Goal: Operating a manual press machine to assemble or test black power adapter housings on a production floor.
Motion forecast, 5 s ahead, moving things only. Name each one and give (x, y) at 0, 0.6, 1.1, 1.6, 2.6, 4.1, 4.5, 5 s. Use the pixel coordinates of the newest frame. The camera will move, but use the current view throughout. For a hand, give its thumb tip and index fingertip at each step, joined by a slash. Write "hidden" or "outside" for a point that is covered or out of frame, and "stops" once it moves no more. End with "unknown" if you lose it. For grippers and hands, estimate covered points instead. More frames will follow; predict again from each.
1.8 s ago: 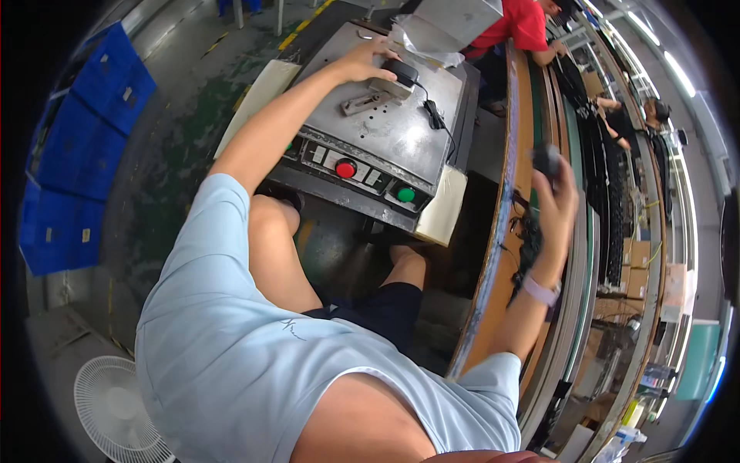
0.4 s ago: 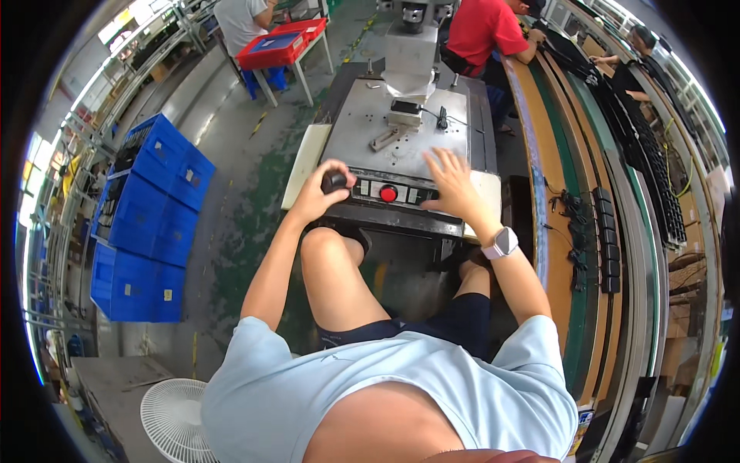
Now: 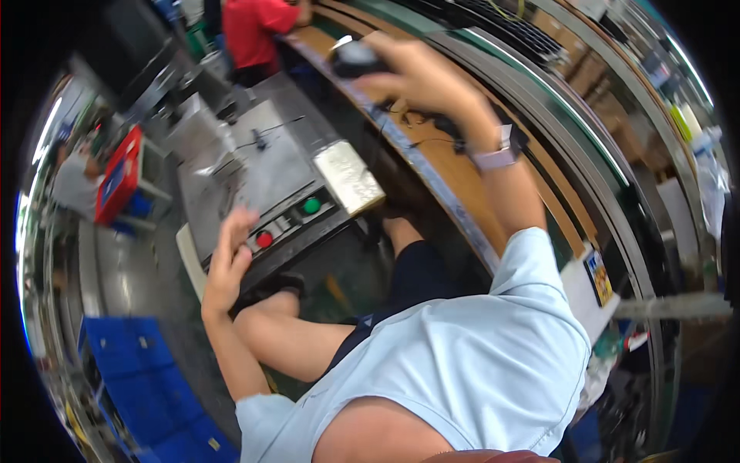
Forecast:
black power adapter with cord: (231, 153) (231, 153) (231, 153) (209, 190) (240, 156) hidden hidden hidden
black power adapter with cord: hidden hidden (447, 29) (259, 120) hidden (181, 220) (228, 280) (225, 196)
black power adapter with cord: hidden hidden hidden hidden hidden (265, 115) (224, 158) hidden
left hand: (248, 248)/(247, 213) (213, 220)/(214, 212) (219, 154)/(198, 136) (205, 201)/(193, 176) (221, 211)/(213, 172) (175, 223)/(171, 203) (234, 279)/(221, 267) (223, 207)/(213, 178)
right hand: (369, 85)/(374, 65) (517, 148)/(540, 136) (449, 56)/(448, 15) (267, 129)/(258, 111) (257, 177)/(253, 166) (271, 124)/(266, 106) (251, 170)/(224, 154) (247, 228)/(230, 200)

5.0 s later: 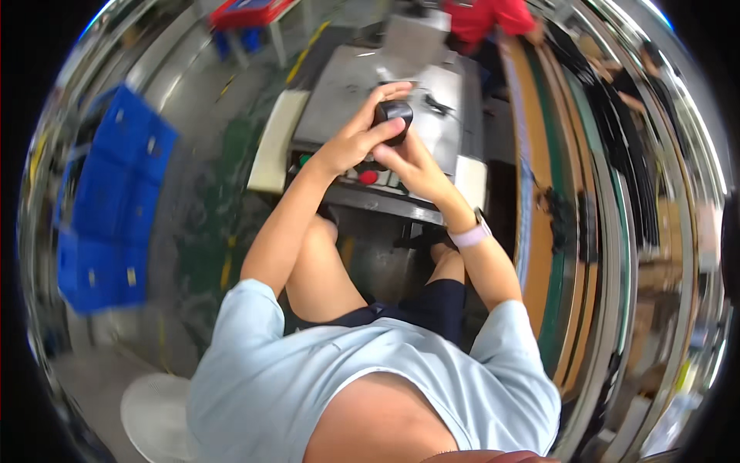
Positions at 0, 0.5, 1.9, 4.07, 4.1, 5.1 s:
black power adapter with cord: (393, 119) (637, 280) hidden hidden hidden hidden
black power adapter with cord: hidden hidden (387, 80) (393, 85) (392, 86) (271, 133)
black power adapter with cord: hidden hidden hidden (554, 110) (528, 96) (390, 79)
left hand: (390, 128)/(398, 96) (290, 177)/(304, 166) (284, 167)/(278, 146) (385, 94)/(389, 63) (385, 98)/(388, 64) (295, 146)/(288, 118)
right hand: (381, 161)/(385, 124) (629, 269)/(636, 275) (388, 92)/(381, 67) (551, 125)/(558, 103) (528, 116)/(535, 95) (447, 182)/(447, 141)

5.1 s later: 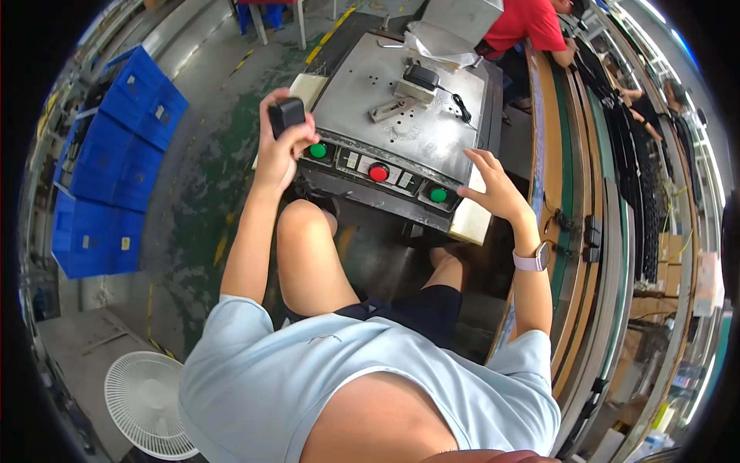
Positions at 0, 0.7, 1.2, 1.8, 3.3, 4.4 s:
black power adapter with cord: (287, 116) (426, 127) (610, 338) hidden hidden hidden
black power adapter with cord: (421, 78) hidden hidden (413, 79) (542, 136) hidden
black power adapter with cord: hidden hidden hidden (638, 237) hidden (415, 79)
left hand: (310, 133)/(307, 102) (411, 116)/(423, 82) (256, 165)/(273, 161) (403, 79)/(403, 56) (402, 159)/(417, 122) (382, 90)/(381, 72)
right hand: (461, 192)/(467, 149) (424, 148)/(433, 131) (616, 321)/(620, 329) (622, 237)/(644, 226) (539, 160)/(538, 148) (621, 244)/(637, 241)

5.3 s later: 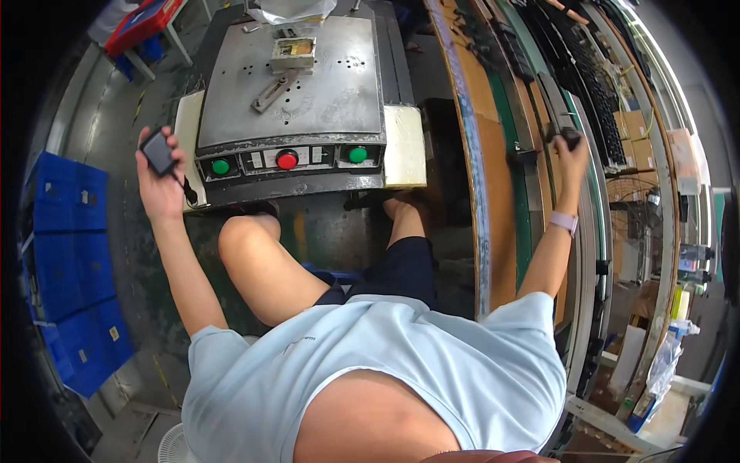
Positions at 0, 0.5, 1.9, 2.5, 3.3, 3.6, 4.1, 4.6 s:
black power adapter with cord: (158, 153) (149, 203) (167, 177) (193, 219) (217, 178) (223, 176) (420, 59) hidden
black power adapter with cord: (569, 139) (618, 210) (611, 128) (295, 44) (293, 43) (296, 45) hidden hidden
left hand: (138, 161)/(149, 130) (151, 200)/(145, 176) (183, 173)/(169, 151) (208, 217)/(197, 200) (233, 181)/(219, 164) (235, 183)/(223, 166) (276, 138)/(276, 90) (262, 202)/(261, 185)
right hand: (566, 131)/(581, 134) (600, 187)/(614, 197) (592, 132)/(598, 125) (308, 52)/(298, 32) (311, 56)/(289, 34) (373, 152)/(339, 100) (408, 95)/(414, 85) (570, 216)/(582, 218)

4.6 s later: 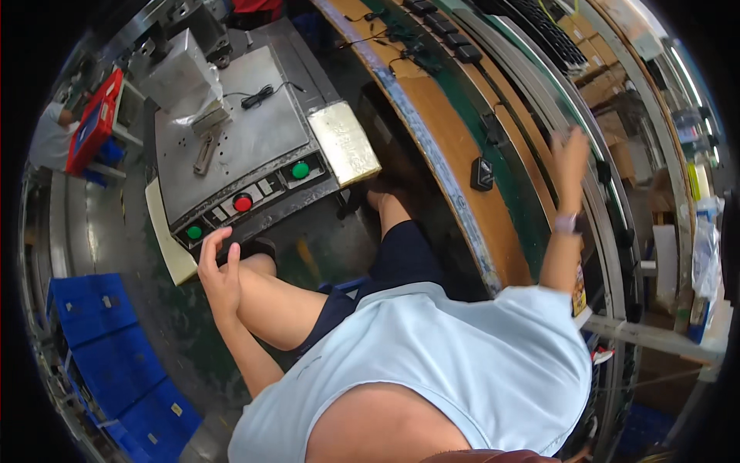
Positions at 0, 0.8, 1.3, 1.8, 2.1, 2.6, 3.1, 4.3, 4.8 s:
black power adapter with cord: hidden (206, 98) (177, 258) (192, 218) (192, 232) (191, 237) (348, 45) hidden hidden
black power adapter with cord: hidden (352, 30) (203, 105) stops
black power adapter with loose housing: hidden hidden hidden hidden hidden hidden hidden (455, 38) (488, 15)
left hand: (235, 244)/(230, 230) (199, 113)/(180, 92) (186, 247)/(162, 252) (211, 213)/(190, 201) (201, 226)/(188, 216) (202, 232)/(187, 223) (232, 208)/(229, 176) (278, 238)/(273, 224) (291, 175)/(295, 154)
right hand: (556, 142)/(571, 140) (369, 34)/(364, 26) (228, 112)/(204, 93) (275, 197)/(242, 146) (305, 177)/(270, 135) (296, 174)/(266, 129) (361, 67)/(358, 44) (443, 39)/(467, 40) (459, 33)/outside

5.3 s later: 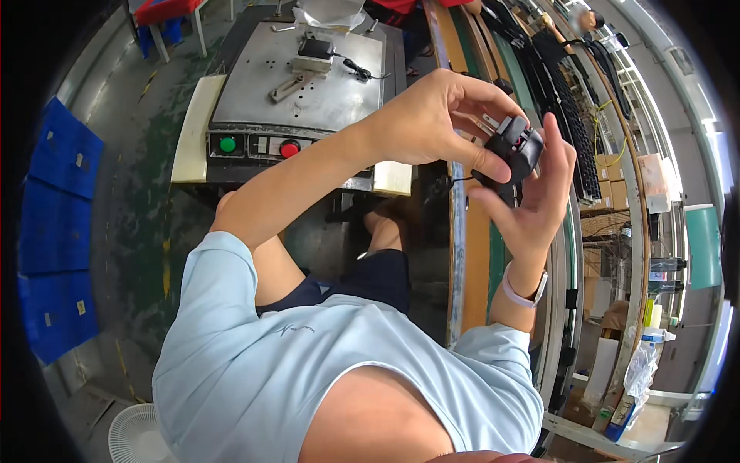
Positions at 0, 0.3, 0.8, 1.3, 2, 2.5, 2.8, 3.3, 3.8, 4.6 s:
black power adapter with loose housing: (513, 150) (508, 144) (515, 142) (503, 141) (500, 132) (475, 136) (496, 112) (499, 101) (499, 100) (502, 117)
left hand: (497, 183)/(526, 135) (486, 178)/(516, 127) (484, 169)/(528, 123) (473, 173)/(532, 114) (489, 178)/(521, 115) (475, 180)/(504, 135) (519, 180)/(537, 79) (498, 158)/(517, 54) (493, 158)/(519, 62) (498, 163)/(526, 83)
right hand: (469, 178)/(526, 124) (476, 170)/(530, 126) (481, 157)/(539, 112) (495, 181)/(530, 122) (490, 160)/(526, 133) (492, 163)/(518, 143) (487, 150)/(517, 128) (512, 139)/(522, 113) (500, 145)/(510, 119) (503, 153)/(515, 130)

